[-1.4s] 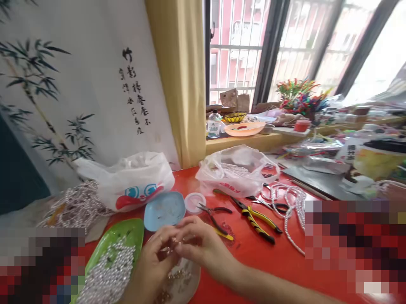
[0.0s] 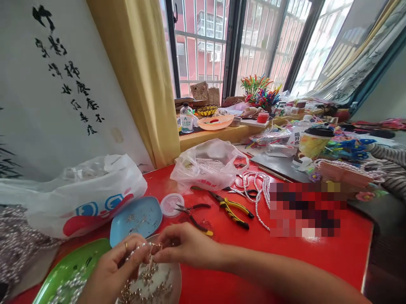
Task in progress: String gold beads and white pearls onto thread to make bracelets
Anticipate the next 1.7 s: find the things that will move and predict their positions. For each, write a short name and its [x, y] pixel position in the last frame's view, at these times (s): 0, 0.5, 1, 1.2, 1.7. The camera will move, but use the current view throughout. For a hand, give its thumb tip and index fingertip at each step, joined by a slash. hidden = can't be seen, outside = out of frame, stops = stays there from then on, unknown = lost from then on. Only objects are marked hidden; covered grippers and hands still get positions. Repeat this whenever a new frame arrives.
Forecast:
pearl and gold bead bracelet: [146, 262] [139, 273] [135, 247] [135, 254] [142, 263]
left hand: [153, 246]/[146, 265] [127, 230]/[130, 248] [130, 231]/[142, 227] [137, 233]/[147, 228] [141, 239]/[152, 233]
right hand: [149, 265]/[154, 259] [146, 252]/[146, 267] [161, 232]/[155, 230] [160, 234]/[154, 233] [151, 249]/[147, 254]

